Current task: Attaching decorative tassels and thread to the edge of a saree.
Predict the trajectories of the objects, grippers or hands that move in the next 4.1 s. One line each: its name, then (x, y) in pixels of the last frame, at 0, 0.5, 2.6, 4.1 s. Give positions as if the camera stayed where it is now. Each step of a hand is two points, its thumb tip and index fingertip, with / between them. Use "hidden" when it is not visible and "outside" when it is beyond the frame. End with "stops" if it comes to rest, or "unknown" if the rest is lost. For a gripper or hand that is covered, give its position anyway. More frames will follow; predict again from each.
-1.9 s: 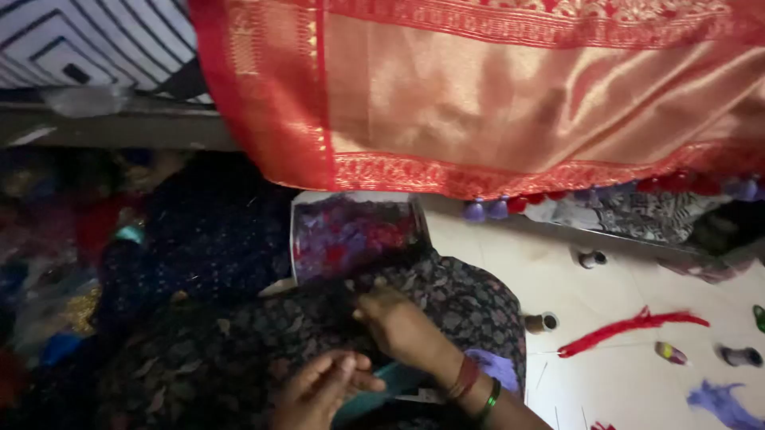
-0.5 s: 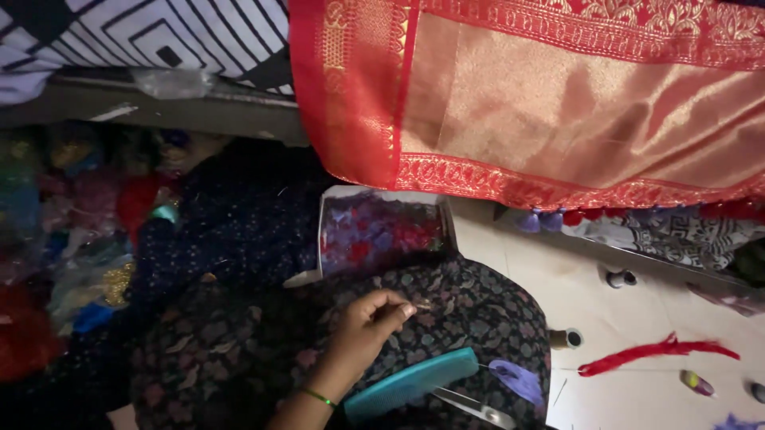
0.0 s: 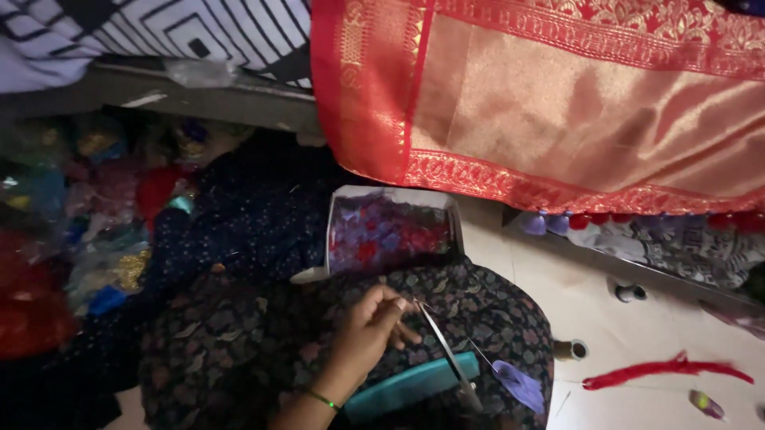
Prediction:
metal scissors: hidden hidden (436, 348) (415, 348)
bundle of gold thread: (412, 306) hidden (273, 384) (569, 90)
left hand: (400, 303)/(405, 308) (391, 290)/(394, 295) outside outside

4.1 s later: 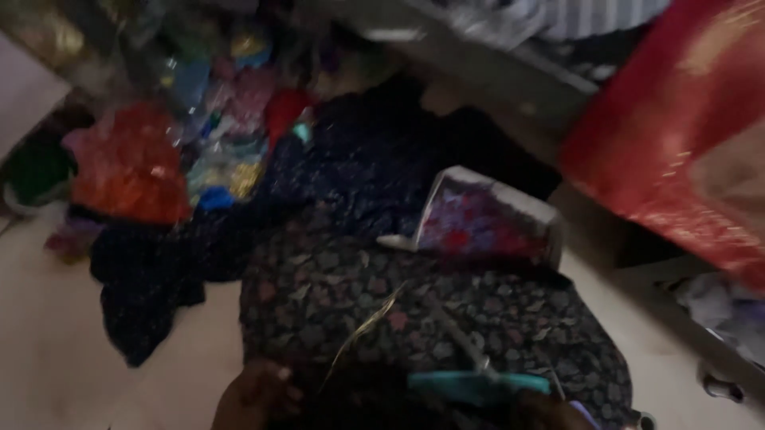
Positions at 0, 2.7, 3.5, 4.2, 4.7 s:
red and gold saree: (681, 143) (681, 143) (681, 143) (756, 202) outside
left hand: (265, 375)/(275, 373) (611, 240)/(622, 209) (623, 291)/(624, 268) (641, 305)/(642, 295) (661, 313)/(671, 312)
right hand: (513, 397)/(515, 361) outside (551, 378)/(546, 365) (629, 319)/(618, 314) (646, 324)/(638, 311)

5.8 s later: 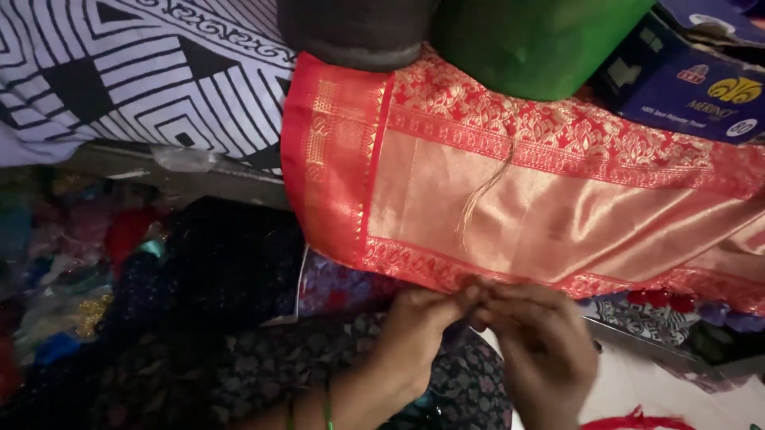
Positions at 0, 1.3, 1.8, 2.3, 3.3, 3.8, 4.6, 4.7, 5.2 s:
red and gold saree: (514, 197) (543, 193) (541, 188) (550, 196) (483, 206) (502, 200) (503, 189) (504, 187) (513, 189)
teal plastic comb: outside outside outside outside outside outside (523, 358) (513, 329) (383, 423)
purple silk thread tassel with needle: hidden hidden (483, 311) (520, 312) (485, 310) (468, 310) (455, 317) (452, 306) (460, 306)
left hand: (469, 292)/(482, 296) (479, 301)/(492, 310) (485, 282)/(500, 279) (475, 319)/(483, 307) (476, 296)/(476, 293) (484, 291)/(472, 290) (472, 296)/(475, 274) (468, 288)/(471, 279) (455, 314)/(467, 319)
right hand: (484, 314)/(494, 303) (519, 312)/(528, 311) (538, 281)/(539, 279) (607, 319)/(612, 316) (473, 312)/(459, 315) (404, 425)/(392, 406) (556, 365)/(523, 336) (561, 355)/(525, 315) (493, 319)/(478, 313)

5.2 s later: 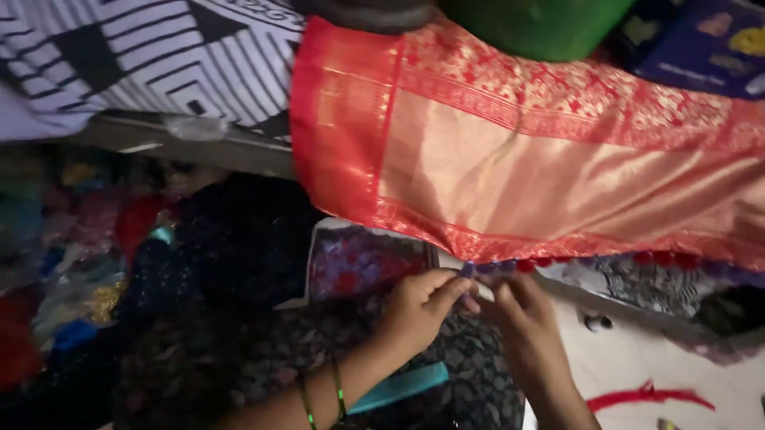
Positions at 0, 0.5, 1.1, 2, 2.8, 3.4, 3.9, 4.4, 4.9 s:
red and gold saree: (520, 155) (519, 156) (512, 162) (528, 161) (527, 155) (536, 157) (519, 153) (520, 152) (527, 154)
purple silk thread tassel with needle: (469, 275) (477, 284) hidden hidden (466, 286) hidden hidden (473, 291) (461, 280)
left hand: (465, 282)/(476, 288) (473, 277)/(474, 291) (470, 270)/(464, 267) (469, 269)/(474, 273) (461, 268)/(471, 276) (465, 290)/(477, 288) (471, 273)/(479, 280) (476, 273)/(483, 279) (465, 260)/(471, 270)
right hand: (502, 287)/(486, 283) (473, 289)/(452, 300) (524, 126)/(529, 115) (504, 295)/(498, 285) (738, 374)/(712, 363) (465, 335)/(454, 276) (478, 335)/(509, 297) (473, 335)/(503, 299) (506, 351)/(497, 327)

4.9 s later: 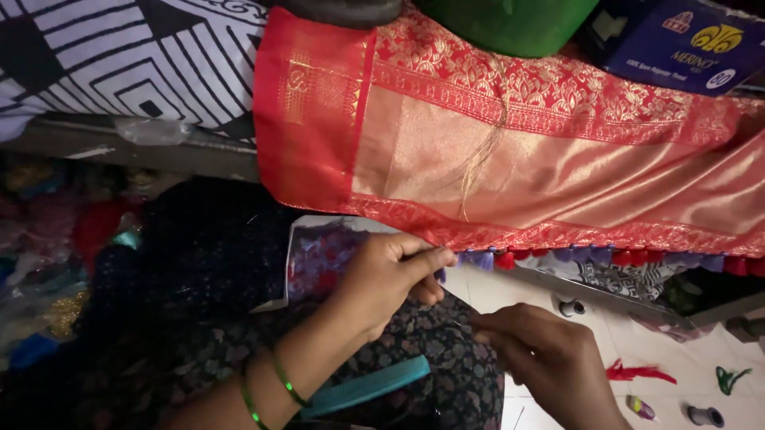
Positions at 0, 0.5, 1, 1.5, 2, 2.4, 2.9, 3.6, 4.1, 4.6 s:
red and gold saree: (504, 146) (502, 142) (506, 145) (505, 143) (521, 140) (531, 143) (515, 146) (518, 146) (516, 149) (528, 138)
left hand: (445, 254)/(451, 264) (438, 251)/(447, 259) (451, 259)/(454, 271) (453, 283)/(455, 285) (435, 267)/(437, 263) (441, 262)/(436, 253) (434, 275)/(436, 270) (437, 277)/(437, 271) (435, 269)/(432, 260) (426, 269)/(431, 257)
right hand: (486, 344)/(477, 320) (502, 354)/(498, 345) (489, 326)/(489, 298) (486, 309)/(478, 300) (438, 262)/(412, 251) (441, 239)/(415, 224) (490, 297)/(477, 282) (443, 263)/(444, 244) (467, 303)/(458, 296) (428, 232)/(413, 209)

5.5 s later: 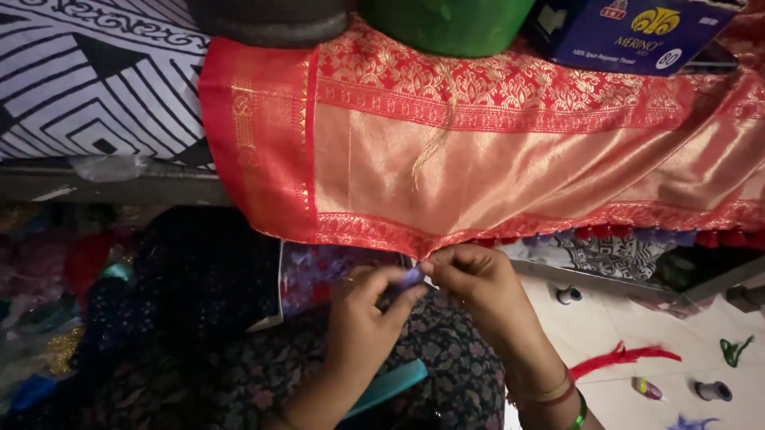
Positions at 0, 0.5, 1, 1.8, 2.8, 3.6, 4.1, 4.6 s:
red and gold saree: (466, 143) (462, 146) (458, 147) (454, 147) (450, 144) (458, 143) (445, 147) (455, 152)
left hand: (421, 286)/(405, 280) (399, 271)/(393, 266) (404, 263)/(406, 274) (428, 282)/(421, 273) (423, 281)/(420, 282) (419, 298)/(419, 293) (409, 289)/(437, 257) (411, 278)/(403, 278)
right hand: (431, 270)/(424, 273) (430, 274)/(425, 272) (427, 271)/(424, 272) (433, 270)/(439, 267) (446, 280)/(436, 262) (445, 246)/(445, 237) (437, 294)/(434, 283) (454, 296)/(436, 277)

